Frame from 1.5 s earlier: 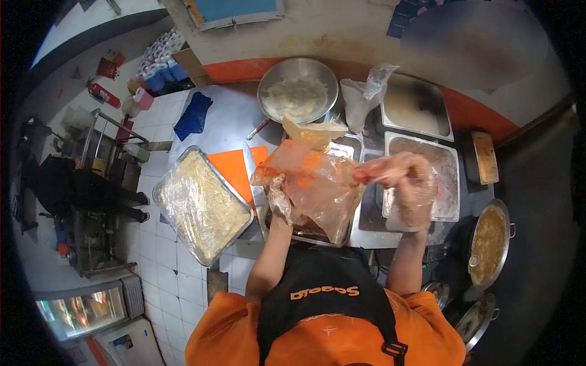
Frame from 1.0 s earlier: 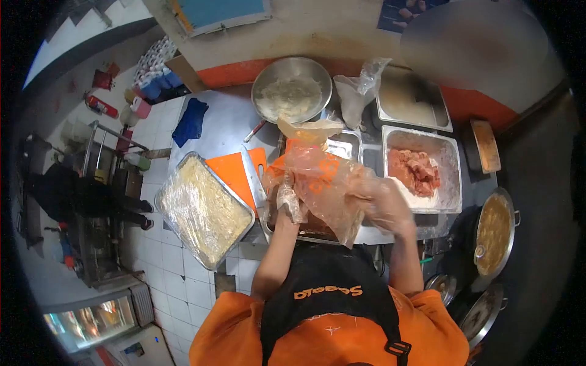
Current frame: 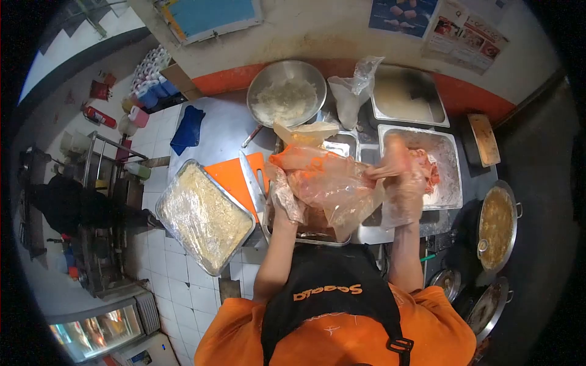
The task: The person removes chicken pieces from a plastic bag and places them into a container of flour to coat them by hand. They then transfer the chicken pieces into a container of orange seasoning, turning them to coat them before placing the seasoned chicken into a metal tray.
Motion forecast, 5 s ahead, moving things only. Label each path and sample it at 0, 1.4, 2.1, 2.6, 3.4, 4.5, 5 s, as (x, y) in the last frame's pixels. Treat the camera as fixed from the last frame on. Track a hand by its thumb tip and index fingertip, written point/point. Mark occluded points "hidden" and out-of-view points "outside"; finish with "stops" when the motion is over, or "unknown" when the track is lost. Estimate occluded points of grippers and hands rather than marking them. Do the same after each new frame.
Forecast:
clear plastic bag with orange print: (325, 186) (303, 180) (319, 179) (305, 169) (298, 164) (279, 173) (280, 177)
raw chicken piece: (389, 160) (409, 167) hidden hidden hidden hidden hidden
raw chicken piece: hidden hidden (373, 162) (382, 165) (408, 162) hidden hidden
raw chicken piece: hidden hidden hidden (318, 169) (332, 176) (441, 173) (425, 167)
left hand: (276, 169)/(291, 159) (265, 175)/(284, 162) (286, 171)/(321, 158) (324, 178)/(311, 164) (291, 182)/(301, 163) (263, 183)/(274, 168) (269, 185)/(275, 172)
right hand: (395, 164)/(392, 155) (330, 193)/(334, 187) (377, 166)/(376, 157) (404, 160)/(406, 151) (333, 181)/(337, 171) (465, 170)/(462, 152) (429, 170)/(437, 166)

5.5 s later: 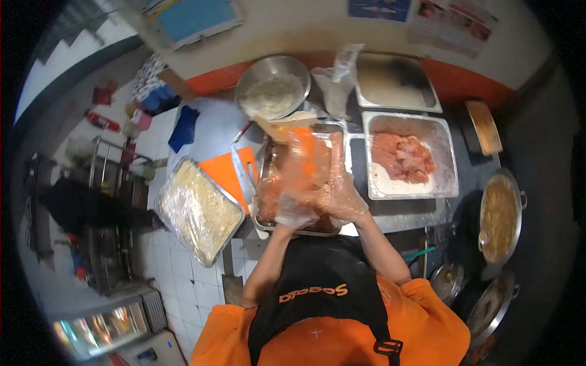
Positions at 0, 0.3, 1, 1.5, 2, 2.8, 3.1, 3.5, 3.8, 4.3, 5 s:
clear plastic bag with orange print: (300, 169) (326, 178) (227, 244) (145, 230) (176, 196) hidden hidden hidden hidden hidden hidden
left hand: (320, 202)/(311, 172) (323, 223)/(296, 182) (224, 261)/(219, 254) (145, 236)/(142, 235) (172, 224)/(176, 226) (133, 261)/(131, 254) (198, 243)/(187, 226) (273, 188)/(265, 163) (402, 184)/(421, 149) (430, 186)/(440, 159) (396, 201)/(398, 186)
right hand: (304, 195)/(337, 139) (329, 185)/(331, 164) (239, 253)/(236, 210) (255, 196)/(264, 181) (242, 207)/(258, 195) (396, 218)/(412, 208) (425, 194)/(430, 184) (413, 166)/(414, 158) (428, 164)/(417, 158) (438, 138)/(428, 140) (445, 138)/(445, 138)

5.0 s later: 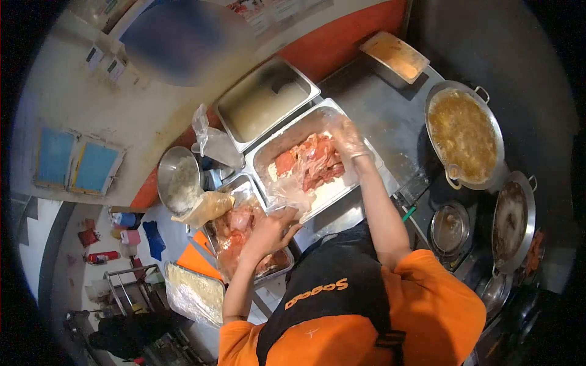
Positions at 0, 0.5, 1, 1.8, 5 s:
left hand: (299, 229)/(297, 212) (323, 199)/(292, 163) (296, 170)/(279, 152) (255, 220)/(233, 196) unknown
right hand: (321, 128)/(329, 122) (329, 113)/(338, 116) (295, 164)/(311, 147) (346, 189)/(348, 187) unknown

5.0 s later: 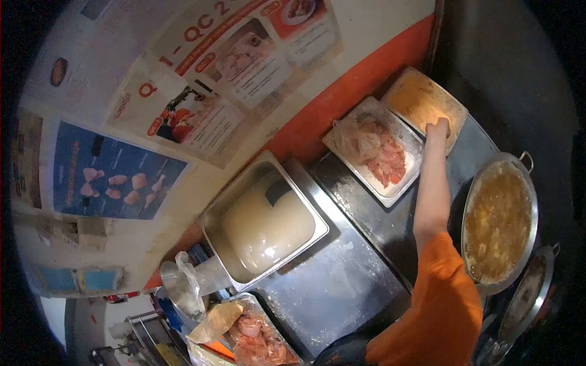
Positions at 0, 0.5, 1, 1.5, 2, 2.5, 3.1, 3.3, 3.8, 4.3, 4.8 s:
steel pan of orange seasoning: hidden hidden (430, 90) (434, 115) (331, 303) (315, 287) (313, 294) stops

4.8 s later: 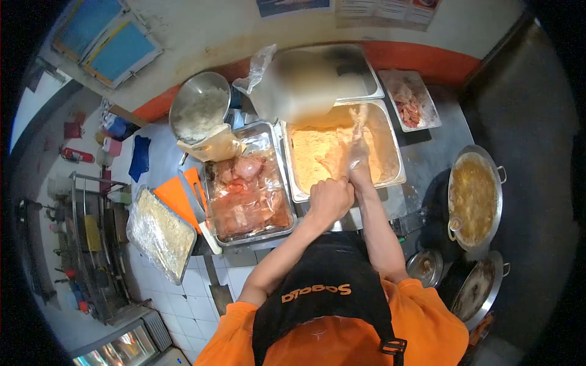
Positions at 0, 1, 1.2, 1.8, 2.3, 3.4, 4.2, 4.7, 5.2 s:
clear plastic bag with red print: (244, 176) (244, 176) (244, 176) (244, 176) (244, 176) (244, 176) (226, 171) (235, 173) (253, 185)
left hand: (347, 183)/(340, 186) (346, 182)/(348, 177) (346, 165)/(345, 163) (310, 141)/(311, 132) (343, 151)/(341, 145) (254, 137)/(278, 131) (190, 220)/(196, 210) (220, 199)/(234, 186) (209, 196)/(212, 186)
right hand: (350, 144)/(350, 133) (376, 130)/(370, 141) (367, 148)/(366, 129) (344, 149)/(342, 139) (336, 149)/(340, 131) (329, 164)/(326, 152) (214, 162)/(221, 167) (224, 175)/(213, 160) (243, 188)/(233, 175)

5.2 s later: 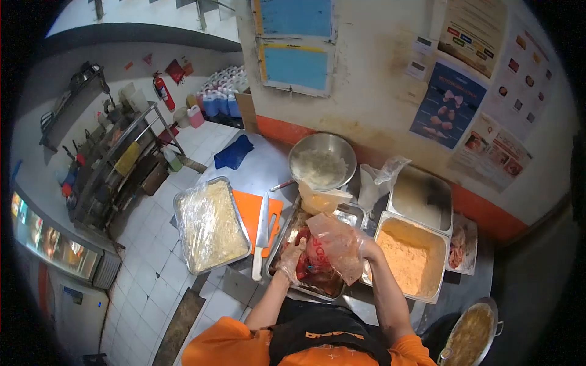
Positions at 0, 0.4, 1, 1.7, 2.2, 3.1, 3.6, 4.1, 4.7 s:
clear plastic bag with red print: (327, 249) (322, 245) (322, 247) (331, 241) (341, 241) (354, 223) (352, 228) (337, 240) (339, 230)
raw chicken piece: hidden hidden (345, 247) (411, 246) hidden hidden hidden hidden hidden
left hand: (304, 236)/(306, 230) (308, 228)/(322, 230) (298, 226)/(320, 227) (317, 225)/(336, 225) (313, 261)/(314, 251) (325, 233)/(320, 222) (318, 231)/(326, 228) (313, 244)/(315, 238) (351, 241)/(360, 226)
right hand: (337, 249)/(334, 235) (329, 252)/(328, 242) (352, 231)/(348, 222) (362, 243)/(363, 232) (369, 229)/(369, 218) (306, 244)/(305, 233) (317, 240)/(316, 230) (351, 247)/(356, 243) (397, 225)/(399, 219)

